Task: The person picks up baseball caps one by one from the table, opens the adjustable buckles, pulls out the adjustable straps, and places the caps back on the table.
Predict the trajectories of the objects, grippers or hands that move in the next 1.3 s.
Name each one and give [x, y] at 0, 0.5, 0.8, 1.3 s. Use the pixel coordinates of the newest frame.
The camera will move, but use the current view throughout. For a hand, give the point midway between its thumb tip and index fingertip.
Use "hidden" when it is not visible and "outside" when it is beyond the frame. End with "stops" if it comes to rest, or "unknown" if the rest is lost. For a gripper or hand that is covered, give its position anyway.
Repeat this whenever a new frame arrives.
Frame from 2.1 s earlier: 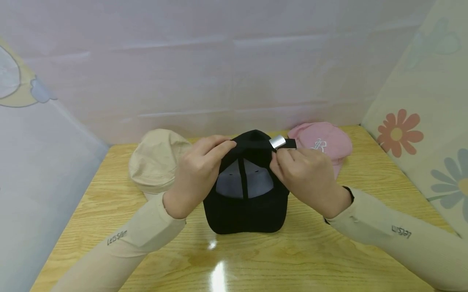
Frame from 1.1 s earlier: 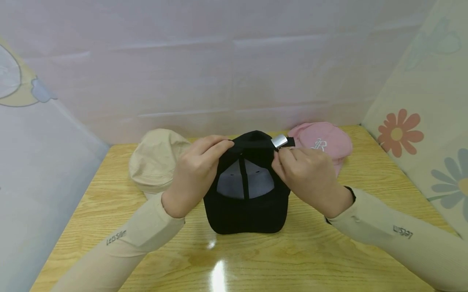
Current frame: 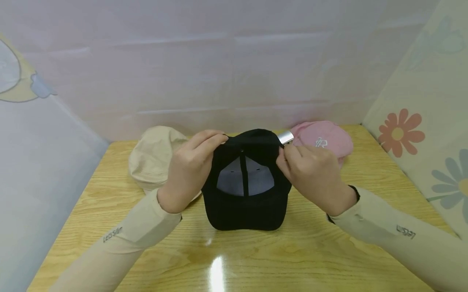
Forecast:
black baseball cap: [246, 180] [245, 181] [242, 177] [239, 171]
left hand: [225, 138] [225, 135] [219, 128] [220, 117]

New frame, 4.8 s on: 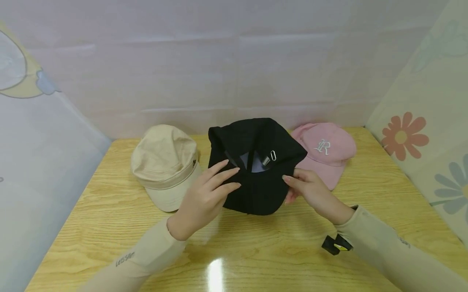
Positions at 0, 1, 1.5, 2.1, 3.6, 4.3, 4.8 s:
beige cap: [166, 165] [166, 165] [166, 165] [166, 165] [166, 165] [166, 162] [163, 155]
left hand: [238, 184] [220, 198] [215, 200] [208, 203] [189, 185] [185, 183] [172, 173]
right hand: [293, 185] [291, 177] [290, 176] [289, 176] [280, 172] [279, 188] [276, 193]

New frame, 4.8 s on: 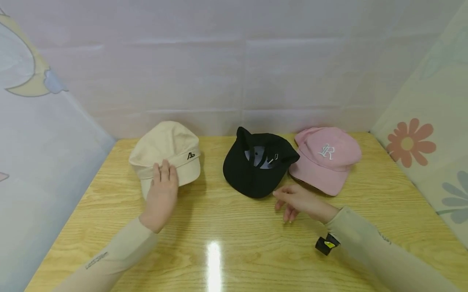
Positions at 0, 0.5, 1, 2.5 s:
beige cap: [166, 156] [173, 145] [180, 139] [198, 144]
left hand: [175, 174] [164, 171] [161, 166] [166, 173]
right hand: [278, 197] [275, 199] [273, 200] [266, 191]

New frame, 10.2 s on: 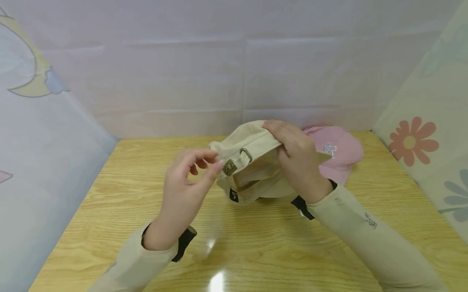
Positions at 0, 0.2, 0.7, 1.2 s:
left hand: [224, 161] [243, 165] [248, 170] [249, 172]

